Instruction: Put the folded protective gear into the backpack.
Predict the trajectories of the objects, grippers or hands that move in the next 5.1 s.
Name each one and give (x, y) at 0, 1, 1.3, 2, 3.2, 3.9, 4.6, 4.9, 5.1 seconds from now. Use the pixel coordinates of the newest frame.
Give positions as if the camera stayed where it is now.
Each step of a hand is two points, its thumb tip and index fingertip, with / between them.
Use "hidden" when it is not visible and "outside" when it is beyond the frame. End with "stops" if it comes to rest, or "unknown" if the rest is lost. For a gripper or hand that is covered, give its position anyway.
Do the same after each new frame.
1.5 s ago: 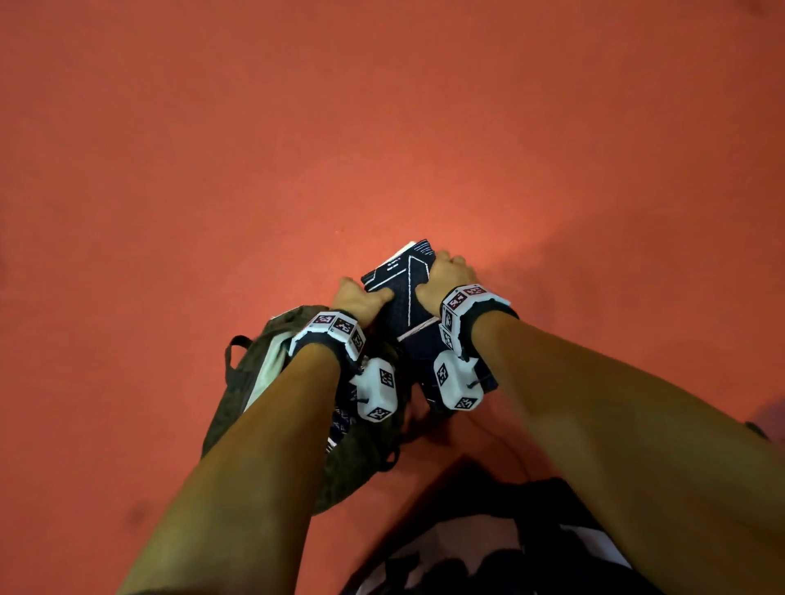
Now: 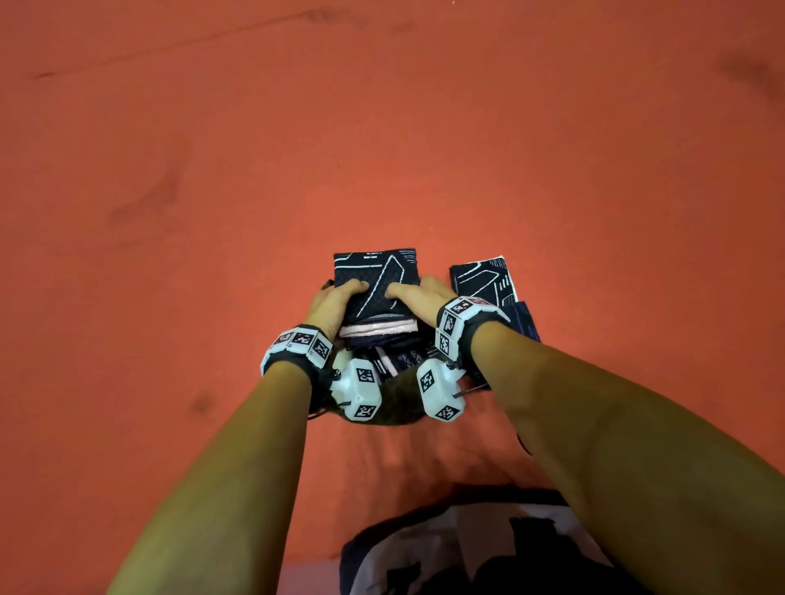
folded black wrap with white lines: (375, 292) (380, 324) (379, 325) (378, 325) (403, 315) (400, 316) (388, 319) (398, 313) (406, 312)
olive green backpack: (386, 374) (386, 374) (377, 345) (381, 345) (385, 340) (392, 342) (382, 343) stops
left hand: (369, 289)/(366, 297) (364, 320)/(368, 314) (366, 320)/(366, 313) (365, 320)/(366, 313) (381, 289)/(371, 294) (361, 298)/(367, 304) (332, 280)/(337, 284) (365, 297)/(363, 298) (377, 293)/(381, 288)
right hand: (384, 293)/(396, 305) (391, 284)/(411, 300) (423, 293)/(424, 313) (419, 299)/(414, 297) (417, 292)/(413, 286) (411, 317)/(405, 292) (396, 313)/(386, 307) (424, 283)/(424, 279) (437, 279)/(452, 266)

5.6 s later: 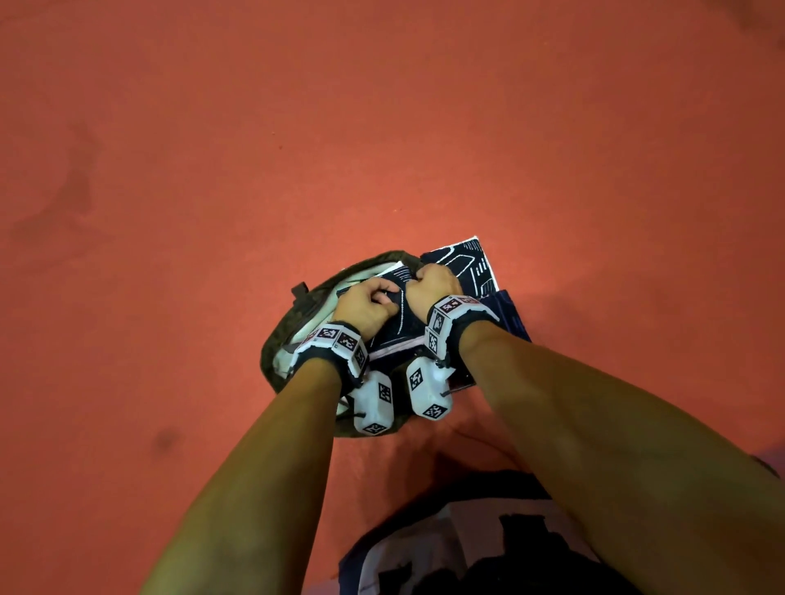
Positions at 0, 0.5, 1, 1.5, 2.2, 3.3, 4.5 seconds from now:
folded navy wrap with purple lines: (504, 317) (504, 317) (493, 326) (481, 336) (484, 334) (415, 292) (334, 337)
olive green backpack: (350, 341) (355, 345) (363, 351) (363, 359) stops
left hand: (391, 312)/(399, 297) (398, 327)/(402, 298) (423, 337)/(431, 331) (467, 358)/(459, 354) (483, 351)/(468, 356) (416, 332)/(412, 311) (327, 353)/(320, 337)
right hand: (417, 282)/(419, 280) (422, 281)/(411, 271) (462, 311)/(457, 298) (509, 343)/(508, 326) (505, 347)/(516, 326) (427, 285)/(442, 281) (343, 338)/(370, 329)

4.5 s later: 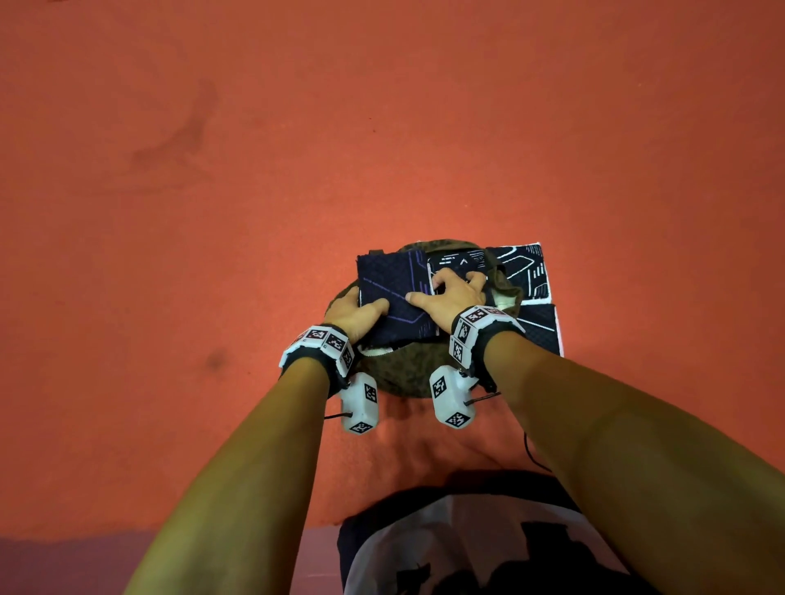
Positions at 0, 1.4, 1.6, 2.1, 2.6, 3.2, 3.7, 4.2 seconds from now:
folded navy wrap with purple lines: (395, 296) (367, 310) (379, 307) (380, 300) (373, 308) (375, 323) (376, 303) (379, 310)
left hand: (392, 303)/(384, 292) (339, 289)/(330, 301) (342, 291)/(342, 305) (335, 301)/(335, 312) (342, 303)/(341, 300) (330, 280)/(339, 280) (347, 297)/(356, 289) (350, 291)/(357, 287)
right hand: (407, 295)/(431, 294) (377, 313)/(397, 283) (395, 309)/(414, 275) (399, 301)/(405, 252) (386, 316)/(379, 261) (385, 336)/(377, 287) (382, 334)/(371, 285) (384, 327)/(365, 301)

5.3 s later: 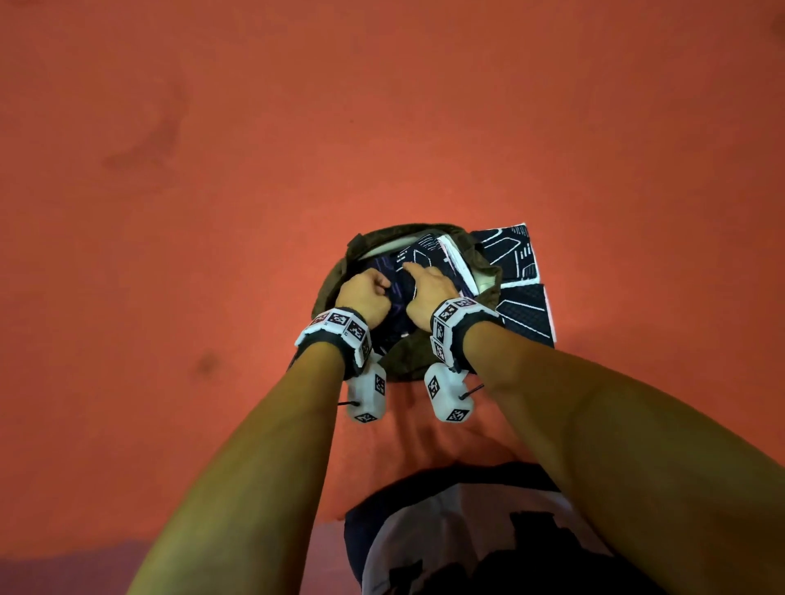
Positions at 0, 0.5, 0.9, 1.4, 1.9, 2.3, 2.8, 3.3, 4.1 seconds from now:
folded navy wrap with purple lines: (390, 294) (379, 282) (382, 281) (371, 285) stops
left hand: (378, 301)/(389, 290) (403, 311)/(381, 283) (407, 315)/(384, 282) (395, 333)/(401, 304) (416, 353)/(429, 358) (419, 371)/(418, 360) (490, 334)/(501, 337) (507, 336)/(494, 328) (513, 329)/(499, 318)
right hand: (420, 307)/(407, 263) (452, 304)/(439, 258) (447, 313)/(438, 262) (438, 338)/(420, 333) (444, 348)/(452, 352) (453, 346)/(457, 354) (503, 322)/(507, 312) (549, 337)/(548, 320) (542, 339)/(560, 317)

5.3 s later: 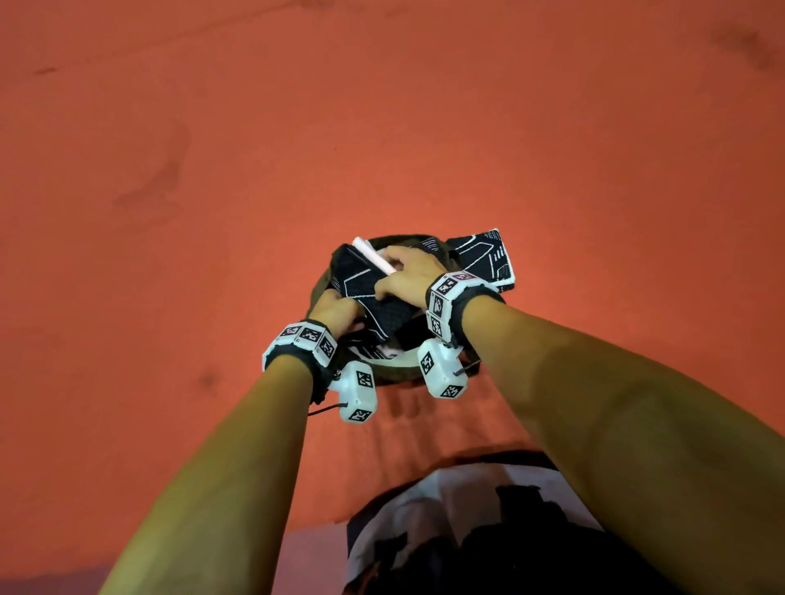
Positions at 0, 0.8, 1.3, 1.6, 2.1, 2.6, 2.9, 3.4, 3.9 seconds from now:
folded black wrap with white lines: (372, 288) (413, 315) (412, 302) (415, 316) (413, 294) (425, 317) (420, 319) (418, 316) (425, 316)
left hand: (362, 311)/(367, 301) (401, 331)/(391, 313) (404, 320)/(394, 311) (412, 333)/(399, 326) (400, 311)/(389, 297) (427, 346)/(415, 321) (417, 323)/(410, 319) (434, 291)/(404, 303) (462, 253)/(449, 257)
right hand: (376, 297)/(376, 275) (425, 295)/(398, 295) (446, 311)/(460, 302) (448, 326)/(453, 330) (458, 321)/(459, 322) (462, 307)/(473, 290) (454, 305)/(457, 291) (453, 290)/(460, 293) (491, 259)/(496, 265)

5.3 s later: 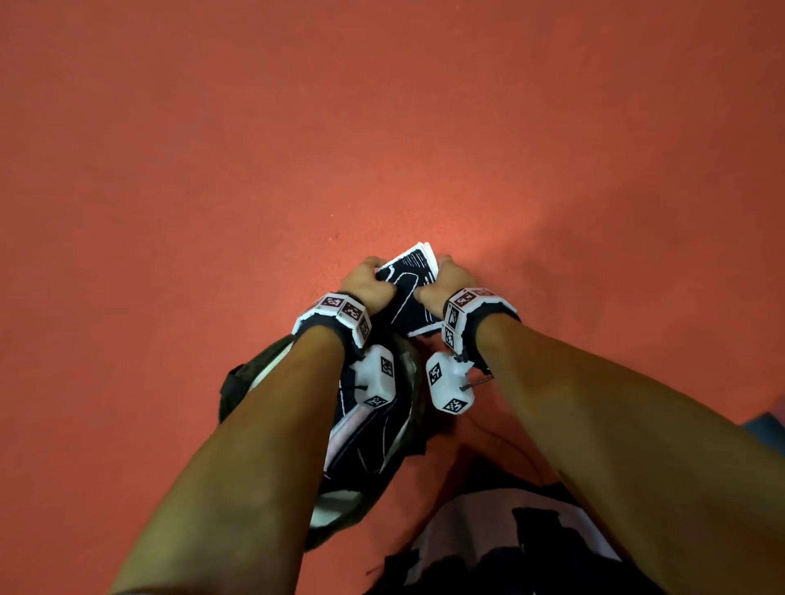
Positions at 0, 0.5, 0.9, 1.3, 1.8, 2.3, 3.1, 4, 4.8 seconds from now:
folded black wrap with white lines: (408, 288) (342, 301) (280, 380) (239, 480) (247, 501) (252, 501) (264, 500) (276, 507) (269, 503)
olive green backpack: (329, 429) (329, 429) (329, 429) (324, 436) (329, 432) (318, 451) (313, 442) (318, 436) (321, 434)
left hand: (388, 290)/(389, 268) (332, 334)/(314, 297) (279, 448)/(275, 424) (243, 504)/(247, 485) (239, 502)/(235, 478) (207, 539)/(222, 509) (192, 530)/(209, 514) (210, 530)/(238, 505) (217, 507)/(228, 502)
right hand: (418, 288)/(424, 272) (359, 330)/(360, 306) (295, 418)/(296, 390) (252, 494)/(239, 471) (250, 540)/(250, 500) (284, 538)/(264, 504) (290, 522)/(291, 498) (300, 531)/(301, 515) (279, 536)/(278, 494)

